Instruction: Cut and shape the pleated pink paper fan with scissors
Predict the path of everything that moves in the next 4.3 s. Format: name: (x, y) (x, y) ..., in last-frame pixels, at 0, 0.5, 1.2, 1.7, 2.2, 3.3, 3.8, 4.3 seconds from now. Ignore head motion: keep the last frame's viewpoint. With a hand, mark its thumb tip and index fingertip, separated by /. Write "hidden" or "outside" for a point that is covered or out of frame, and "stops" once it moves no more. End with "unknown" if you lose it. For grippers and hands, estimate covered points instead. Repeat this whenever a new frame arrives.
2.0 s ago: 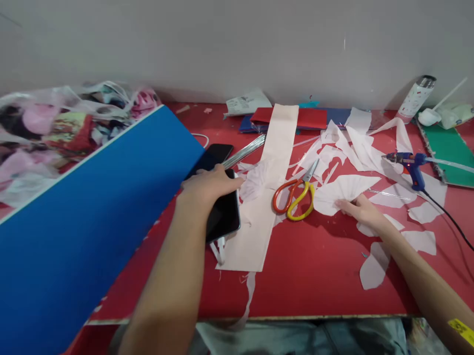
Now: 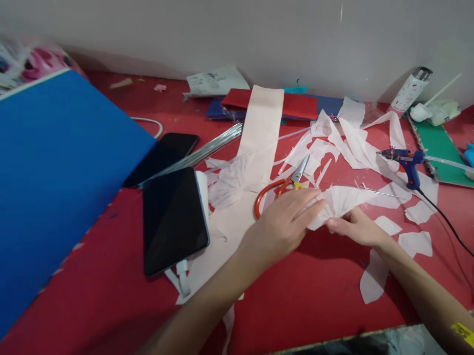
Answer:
scissors with red and yellow handles: (289, 187) (289, 187) (293, 192) (307, 201) (308, 206) (310, 207) (307, 208) (310, 203)
pleated pale pink paper fan: (337, 202) (325, 198) (336, 190) (357, 182) (364, 186) (351, 195) (346, 196) (346, 190)
right hand: (323, 222)/(332, 231) (333, 204)/(331, 213) (343, 189)/(346, 209) (358, 184)/(356, 204) (358, 192)/(353, 212) (347, 198)/(348, 214) (345, 197)/(349, 215) (348, 191)/(347, 209)

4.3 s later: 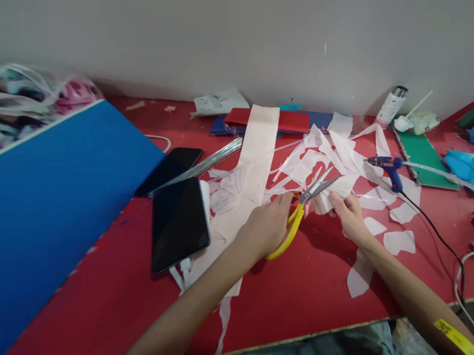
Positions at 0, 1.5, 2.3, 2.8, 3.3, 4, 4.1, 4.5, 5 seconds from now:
scissors with red and yellow handles: (301, 207) (306, 197) (307, 198) (299, 186) (288, 188) (273, 186) stops
pleated pale pink paper fan: (332, 193) (331, 189) (330, 191) (329, 190) (325, 193) (314, 208) (314, 209) (319, 199) (305, 195)
left hand: (286, 216)/(292, 202) (294, 214)/(299, 204) (300, 217)/(296, 208) (297, 198)/(294, 191) (290, 187)/(286, 185) (309, 201)/(306, 209) (310, 202)/(305, 209) (308, 201)/(305, 202) (283, 183)/(286, 183)
right hand: (332, 194)/(333, 211) (334, 186)/(336, 205) (334, 186)/(335, 204) (334, 186)/(336, 203) (330, 191)/(327, 200) (326, 192)/(329, 207) (326, 192)/(331, 207) (337, 186)/(338, 197) (328, 194)/(330, 212)

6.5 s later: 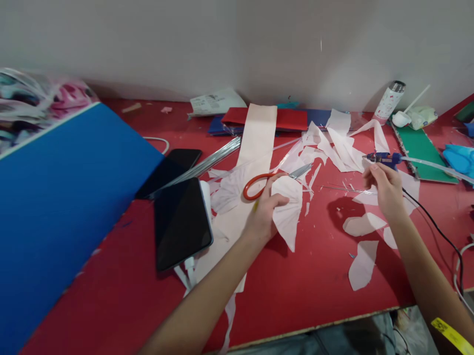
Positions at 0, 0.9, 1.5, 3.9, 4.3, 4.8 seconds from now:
left hand: (286, 200)/(285, 176) (290, 202)/(290, 178) (291, 203)/(293, 178) (287, 198)/(287, 181) (296, 203)/(299, 190) (286, 196)/(290, 187)
right hand: (372, 167)/(365, 179) (340, 173)/(341, 188) (332, 177)/(334, 191) (334, 179)/(330, 182) (342, 178)/(335, 178) (342, 179)/(335, 178)

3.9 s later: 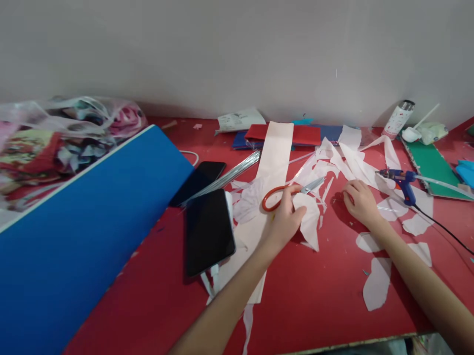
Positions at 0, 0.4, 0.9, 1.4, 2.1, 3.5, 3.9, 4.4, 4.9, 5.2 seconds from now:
pleated pale pink paper fan: (308, 217) (318, 228) stops
pleated lilac-pink paper fan: (250, 199) (250, 199) (250, 199) (250, 199) hidden hidden (292, 220) (312, 220) (324, 203) (338, 193)
left hand: (303, 210)/(303, 193) (310, 215)/(314, 201) (302, 208)/(304, 199) (283, 199)/(287, 189) (265, 196)/(262, 188) (258, 183)/(259, 171) (305, 202)/(299, 182) (316, 209)/(311, 187) (303, 201)/(308, 201) (308, 213)/(308, 199)
right hand: (346, 192)/(342, 194) (355, 191)/(348, 191) (354, 192)/(348, 191) (353, 192)/(347, 192) (352, 192)/(346, 192) (336, 196)/(327, 197) (319, 206)/(309, 194) (321, 203)/(318, 204) (334, 192)/(340, 198) (350, 189)/(351, 193)

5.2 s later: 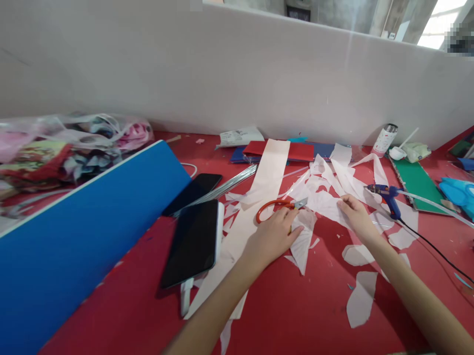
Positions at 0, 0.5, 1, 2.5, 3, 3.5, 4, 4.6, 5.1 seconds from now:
pleated lilac-pink paper fan: (327, 207) (327, 225) (325, 230) (328, 234) (327, 235) (329, 239) (320, 244) (321, 247) (322, 248)
left hand: (298, 227)/(299, 213) (296, 223)/(300, 216) (297, 221)/(299, 218) (304, 228)/(303, 213) (301, 227)/(301, 212) (300, 218)/(298, 221) (305, 220)/(303, 231) (307, 221)/(306, 235) (303, 221)/(298, 238)
right hand: (338, 203)/(340, 207) (336, 225)/(333, 226) (334, 232)/(328, 233) (332, 230)/(326, 222) (332, 230)/(325, 226) (327, 219)/(321, 217) (313, 213)/(318, 226) (312, 214)/(321, 231) (309, 219)/(323, 235)

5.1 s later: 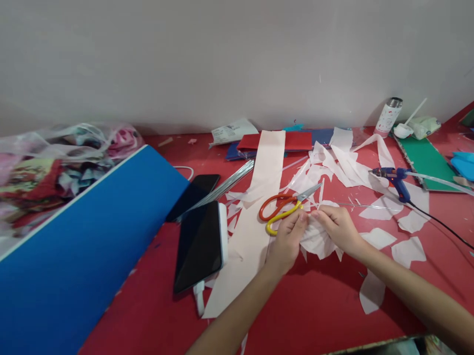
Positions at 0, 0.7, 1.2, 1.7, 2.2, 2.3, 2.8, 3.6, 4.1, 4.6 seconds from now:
pleated pale pink paper fan: (315, 235) (314, 228) (317, 224) (314, 220) (315, 214) (315, 213) (320, 220) (325, 213) (324, 214) (321, 216)
left hand: (306, 214)/(304, 231) (311, 219)/(306, 236) (316, 226)/(312, 237) (315, 224)/(310, 241) (326, 230)/(317, 247) (325, 228)/(315, 246) (328, 235)/(315, 245) (332, 240)/(320, 251) (333, 243)/(316, 258) (315, 227)/(313, 245)
right hand: (312, 212)/(328, 226) (317, 209)/(331, 225) (322, 206)/(334, 223) (321, 209)/(332, 226) (327, 207)/(335, 225) (325, 209)/(335, 226) (320, 210)/(333, 228) (327, 205)/(342, 225) (327, 204)/(338, 224) (321, 209)/(333, 228)

